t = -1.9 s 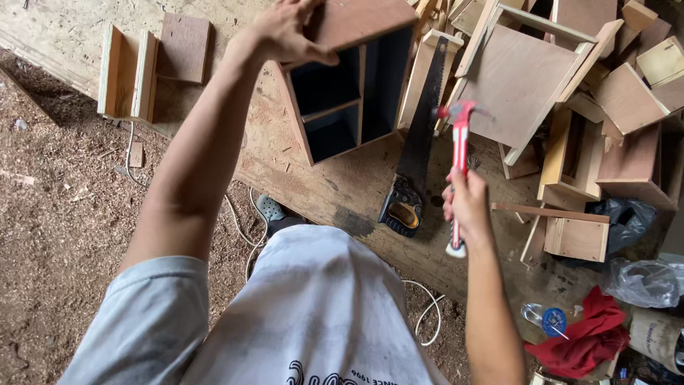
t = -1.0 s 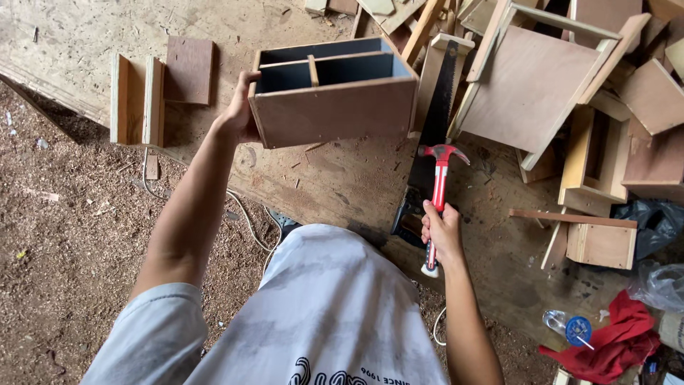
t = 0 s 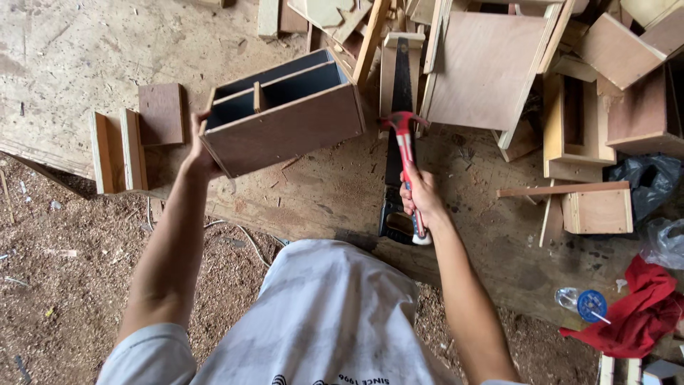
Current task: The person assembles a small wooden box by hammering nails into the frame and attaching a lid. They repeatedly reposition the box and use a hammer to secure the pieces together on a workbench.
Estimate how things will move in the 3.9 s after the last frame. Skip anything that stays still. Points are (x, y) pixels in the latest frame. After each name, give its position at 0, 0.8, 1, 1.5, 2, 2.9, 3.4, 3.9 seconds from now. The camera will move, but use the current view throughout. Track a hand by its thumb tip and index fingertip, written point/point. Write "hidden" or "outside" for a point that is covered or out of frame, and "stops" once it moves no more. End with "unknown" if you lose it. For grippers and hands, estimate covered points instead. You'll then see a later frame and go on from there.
wooden box with divided compartments: (282, 113) (292, 115) (310, 101) (306, 100) (282, 131) (285, 90) (278, 105) (299, 107)
red claw hammer: (408, 166) (400, 205) (392, 192) (372, 197) (368, 197) (350, 181) stops
left hand: (206, 112)/(231, 127) (278, 122)/(233, 52) (300, 116)/(269, 54) (330, 120)/(266, 56) (236, 154)/(205, 140) (191, 139)/(159, 115) (256, 142)/(238, 88) (314, 160)/(287, 111)
right hand: (410, 164)/(403, 182) (396, 206)/(397, 217) (388, 191)/(387, 203) (364, 198)/(364, 207) (359, 199)/(373, 196) (333, 105)/(335, 102) (342, 104)/(343, 88) (370, 239)/(377, 216)

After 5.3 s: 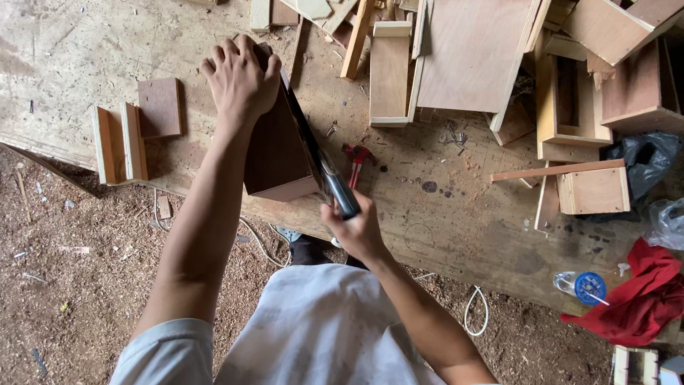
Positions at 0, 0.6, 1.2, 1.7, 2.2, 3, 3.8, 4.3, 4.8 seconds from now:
hand saw with black handle: (318, 155) (317, 160) (323, 176) (324, 152) (324, 153) (329, 155) (337, 187) (330, 170) (336, 177)
left hand: (273, 62)/(238, 41) (271, 54)/(239, 38) (276, 52)/(240, 37) (275, 47)/(237, 29) (275, 46)/(240, 36) (274, 47)/(241, 35) (276, 48)/(240, 40) (273, 47)/(236, 39) (271, 44)/(236, 37)
right hand: (324, 206)/(331, 211) (334, 218)/(335, 222) (331, 221)/(323, 209) (326, 197)/(325, 199) (327, 193)/(326, 199) (333, 194)/(329, 198) (346, 233)/(349, 244) (343, 217)/(345, 226) (347, 225)/(352, 233)

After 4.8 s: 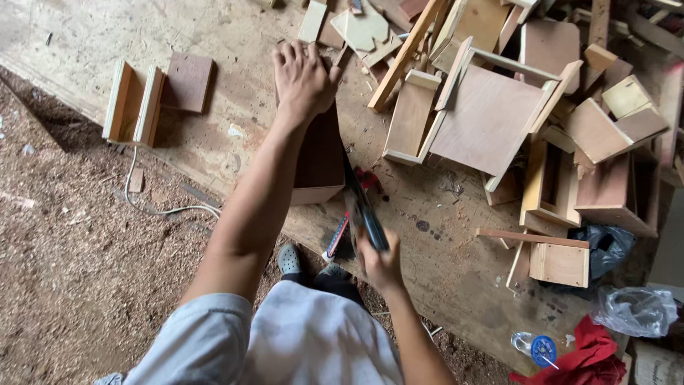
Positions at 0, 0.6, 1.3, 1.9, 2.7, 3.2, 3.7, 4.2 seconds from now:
wooden box with divided compartments: (318, 141) (311, 136) (335, 151) (330, 153) (331, 153) (337, 153) (334, 155) (340, 164)
hand saw with black handle: (357, 192) (357, 152) (381, 164) (389, 180) (391, 180) (388, 180) (390, 165) (402, 181)
left hand: (337, 58)/(306, 40) (318, 66)/(288, 44) (329, 84)/(293, 69) (329, 91)/(290, 73) (339, 90)/(299, 66) (345, 86)/(301, 69) (355, 103)/(323, 88) (355, 92)/(327, 77)
right hand: (359, 240)/(361, 248) (372, 193)/(375, 196) (399, 208)/(403, 211) (414, 225)/(419, 228) (408, 221)/(411, 225) (406, 223)/(411, 226) (426, 180)/(404, 199) (413, 202)/(405, 211)

